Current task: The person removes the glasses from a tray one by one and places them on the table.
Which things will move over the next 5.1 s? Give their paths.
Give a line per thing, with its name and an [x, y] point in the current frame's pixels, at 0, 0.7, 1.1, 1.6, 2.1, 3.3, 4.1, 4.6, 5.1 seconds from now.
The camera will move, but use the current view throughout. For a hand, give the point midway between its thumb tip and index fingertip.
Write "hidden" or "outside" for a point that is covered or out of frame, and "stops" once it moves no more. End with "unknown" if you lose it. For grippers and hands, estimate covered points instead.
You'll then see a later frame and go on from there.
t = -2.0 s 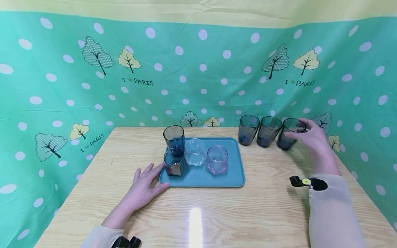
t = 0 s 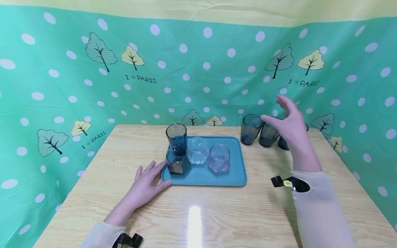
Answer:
right hand: [269, 103] [213, 103] [191, 106] [174, 118] [170, 127] [170, 132] [171, 133] [170, 133] [171, 128]

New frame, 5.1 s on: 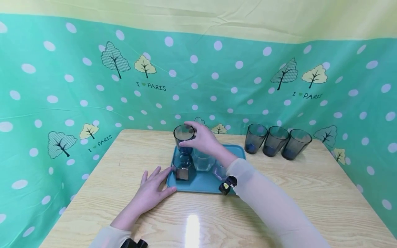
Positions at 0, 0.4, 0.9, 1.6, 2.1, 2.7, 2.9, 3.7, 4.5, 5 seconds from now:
tall dark blue glass: [184, 139] [188, 132] [205, 126] [243, 125] [263, 132] [282, 144] [289, 145] [314, 153] [324, 155] [317, 150]
right hand: [179, 133] [183, 125] [201, 117] [241, 114] [261, 121] [282, 133] [290, 136] [318, 143] [332, 145] [326, 142]

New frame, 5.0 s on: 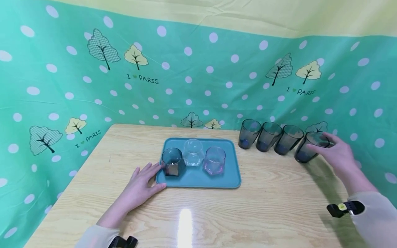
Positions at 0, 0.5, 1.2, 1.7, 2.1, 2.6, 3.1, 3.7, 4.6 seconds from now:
right hand: [318, 138] [316, 135] [315, 133] [316, 133] [320, 129] [307, 115] [264, 122] [235, 132] [214, 152]

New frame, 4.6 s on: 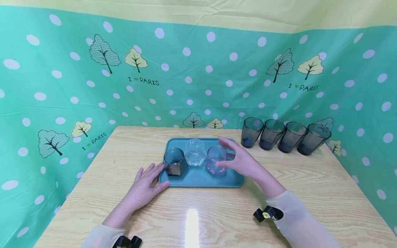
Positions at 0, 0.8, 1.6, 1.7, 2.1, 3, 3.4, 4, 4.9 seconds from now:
short pink faceted glass: [216, 161] [217, 160] [216, 160] [216, 160] [216, 160] [217, 160] [218, 159] [221, 155] [248, 148]
right hand: [215, 151] [213, 155] [213, 156] [213, 157] [213, 157] [213, 156] [214, 155] [219, 150] [245, 143]

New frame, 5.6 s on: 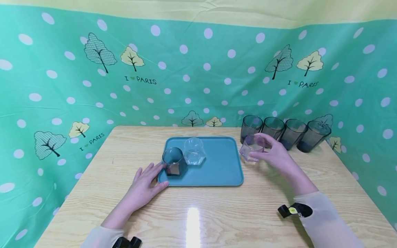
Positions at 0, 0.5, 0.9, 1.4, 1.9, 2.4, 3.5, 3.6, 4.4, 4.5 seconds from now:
right hand: [251, 144] [250, 146] [250, 146] [250, 146] [251, 145] [254, 137] [231, 133] [227, 134] [205, 140] [203, 140]

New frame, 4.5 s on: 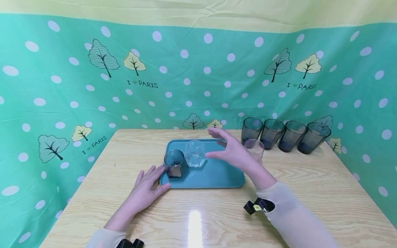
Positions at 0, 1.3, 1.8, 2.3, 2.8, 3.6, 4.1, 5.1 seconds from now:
right hand: [204, 141] [194, 145] [193, 148] stops

